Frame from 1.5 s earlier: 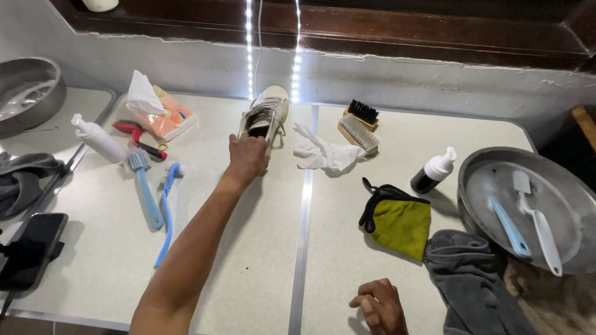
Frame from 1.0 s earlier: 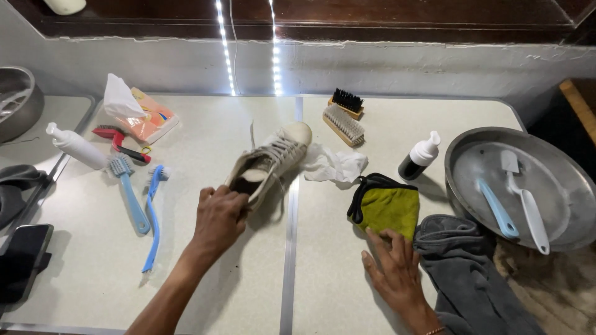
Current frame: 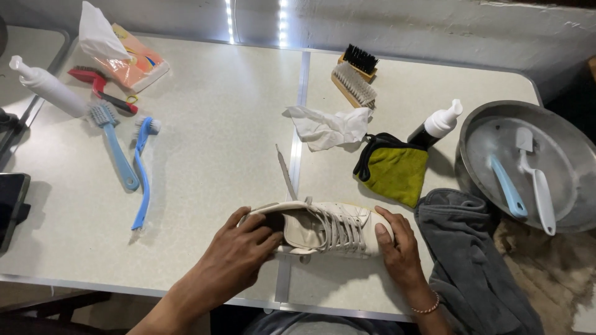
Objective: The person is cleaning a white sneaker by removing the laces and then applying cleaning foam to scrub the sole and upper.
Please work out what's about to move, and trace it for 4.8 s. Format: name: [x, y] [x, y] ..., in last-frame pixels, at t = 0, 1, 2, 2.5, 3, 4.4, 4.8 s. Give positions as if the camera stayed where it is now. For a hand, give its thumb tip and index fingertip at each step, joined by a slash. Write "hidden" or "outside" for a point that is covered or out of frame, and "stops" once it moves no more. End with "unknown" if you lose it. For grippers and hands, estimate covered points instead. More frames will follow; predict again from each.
white sneaker: [319, 229] [337, 238] [333, 240] [331, 241] [331, 238] [329, 230] [330, 231]
off-white shoelace: [337, 229] [354, 242] [336, 244] [334, 243] [350, 248] [332, 221] [347, 226]
left hand: [260, 251]/[281, 238] [345, 214]/[305, 244] [327, 244]/[318, 268] [329, 245]/[308, 275] [327, 245]/[303, 273] [328, 219]/[314, 254] [330, 218]/[314, 253]
right hand: [380, 227]/[377, 208] [399, 241]/[396, 223] [340, 237]/[340, 230] [349, 232]/[349, 230] [376, 241]/[373, 249] [336, 239]/[340, 236] [362, 203]/[364, 209]

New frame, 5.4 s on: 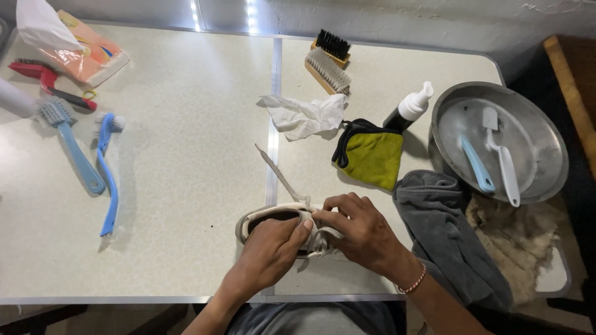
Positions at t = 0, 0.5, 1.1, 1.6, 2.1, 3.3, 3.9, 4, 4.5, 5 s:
white sneaker: [314, 228] [315, 232] [312, 235] [306, 237] [309, 236] [310, 228] [306, 210] [306, 208] [304, 232] [306, 248]
off-white shoelace: [317, 223] [337, 228] [340, 214] [320, 233] [315, 231] [327, 218] [316, 206] [315, 203] [330, 222] [326, 239]
left hand: [309, 220]/[287, 247] [310, 222]/[285, 247] [312, 226]/[283, 253] [309, 242]/[290, 261] [290, 223]/[297, 208] [276, 217]/[288, 202] [276, 198]/[287, 182] [277, 197]/[287, 181] [273, 231]/[280, 223] [277, 237]/[285, 221]
right hand: [320, 230]/[315, 213] [344, 201]/[342, 194] [385, 153]/[373, 174] [334, 236]/[332, 227] [316, 221]/[313, 217] [350, 174]/[348, 176] [308, 184]/[301, 182] [313, 174]/[304, 171] [351, 182]/[345, 174] [362, 214]/[356, 178]

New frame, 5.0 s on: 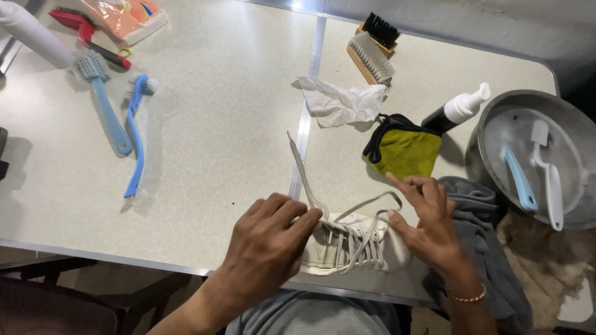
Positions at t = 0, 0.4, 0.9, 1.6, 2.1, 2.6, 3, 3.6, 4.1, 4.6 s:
white sneaker: [337, 243] [331, 247] [339, 251] [336, 261] [336, 259] [334, 252] [328, 248] [339, 249] [331, 241] [330, 239]
off-white shoelace: [359, 237] [347, 240] [359, 251] [358, 261] [361, 241] [359, 241] [357, 240] [363, 240] [325, 222] [321, 238]
left hand: [307, 227]/[318, 212] [317, 243]/[328, 203] [330, 238]/[331, 223] [329, 242]/[328, 237] [327, 243]/[329, 236] [332, 258]/[331, 221] [318, 279]/[307, 252] [311, 233]/[316, 209] [320, 223]/[304, 227] [306, 227]/[304, 224]
right hand: [390, 215]/[390, 176] [338, 222]/[329, 213] [346, 229]/[337, 221] [349, 243]/[335, 237] [367, 202]/[361, 200] [364, 205]/[358, 204] [360, 207]/[360, 211] [390, 192]/[403, 171] [325, 231]/[335, 230] [314, 251]/[328, 256]

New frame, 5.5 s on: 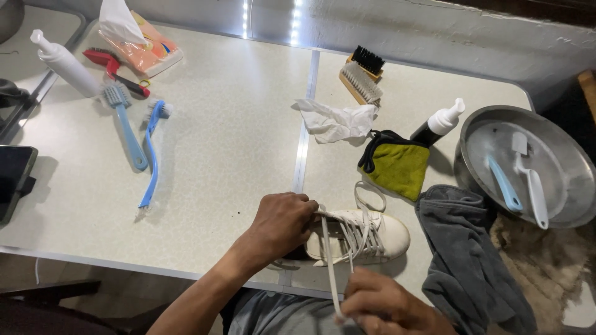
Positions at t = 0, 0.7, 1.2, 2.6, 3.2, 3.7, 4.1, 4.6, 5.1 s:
off-white shoelace: [348, 237] [361, 233] [349, 238] [357, 233] [352, 240] [359, 232] [353, 246] [349, 246] [341, 237]
left hand: [312, 221]/[306, 221] [323, 210]/[322, 207] [340, 255]/[332, 250] [317, 264]/[334, 257] [319, 262]/[332, 257] [320, 261]/[335, 254] [334, 232]/[343, 222] [348, 215]/[339, 212] [317, 232]/[323, 212]
right hand: [362, 311]/[338, 322] outside/[283, 328] [360, 241]/[340, 226] [378, 182]/[381, 174] [352, 227]/[353, 221] [352, 181]/[342, 168] [350, 231]/[370, 237] [354, 233]/[367, 238] [353, 218]/[362, 225]

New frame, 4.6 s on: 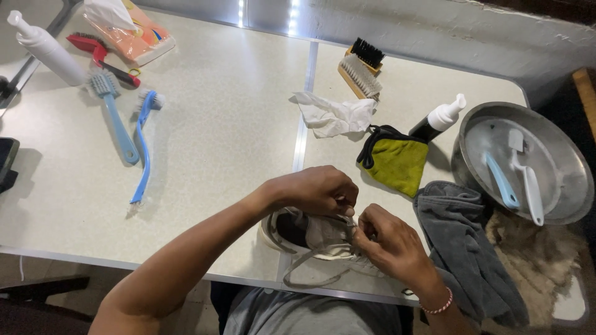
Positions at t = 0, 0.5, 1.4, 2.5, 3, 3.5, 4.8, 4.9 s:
white sneaker: [331, 235] [329, 234] [311, 233] [323, 230] [337, 221] [335, 218] [373, 225] [374, 225]
off-white shoelace: [348, 244] [341, 235] [319, 232] [332, 228] [352, 223] [353, 220] [390, 226] [397, 227]
left hand: [348, 213]/[340, 209] [318, 230]/[324, 210] [288, 227]/[290, 218] [292, 213]/[300, 205] [319, 198]/[325, 188] [320, 202]/[329, 191] [352, 217]/[370, 202] [351, 220]/[371, 204]
right hand: [354, 231]/[367, 236] [353, 215]/[363, 223] [324, 202]/[321, 198] [341, 193]/[332, 181] [353, 201]/[349, 198] [367, 192]/[359, 171] [403, 198]/[399, 198] [428, 183]/[424, 183]

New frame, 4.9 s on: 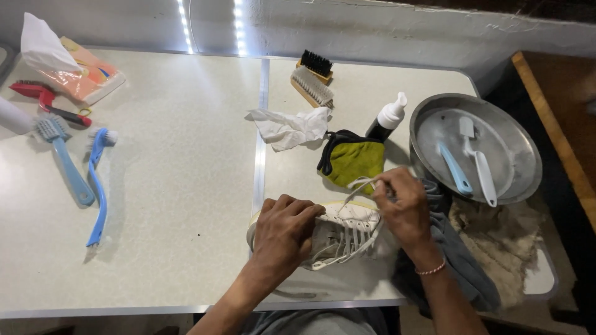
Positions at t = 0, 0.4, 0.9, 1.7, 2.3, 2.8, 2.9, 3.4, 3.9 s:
white sneaker: [329, 234] [321, 228] [318, 220] stops
off-white shoelace: [357, 231] [354, 223] [354, 233] [341, 225] stops
left hand: [307, 231]/[323, 213] [306, 223]/[315, 204] [316, 209]/[316, 187] [303, 216]/[310, 202] stops
right hand: [379, 184]/[375, 184] [384, 196]/[374, 188] [360, 246]/[362, 251] [339, 206]/[339, 209] [336, 213]/[337, 198] [386, 189]/[383, 178] [367, 200]/[350, 173] [388, 159]/[389, 157] [355, 178]/[357, 176]

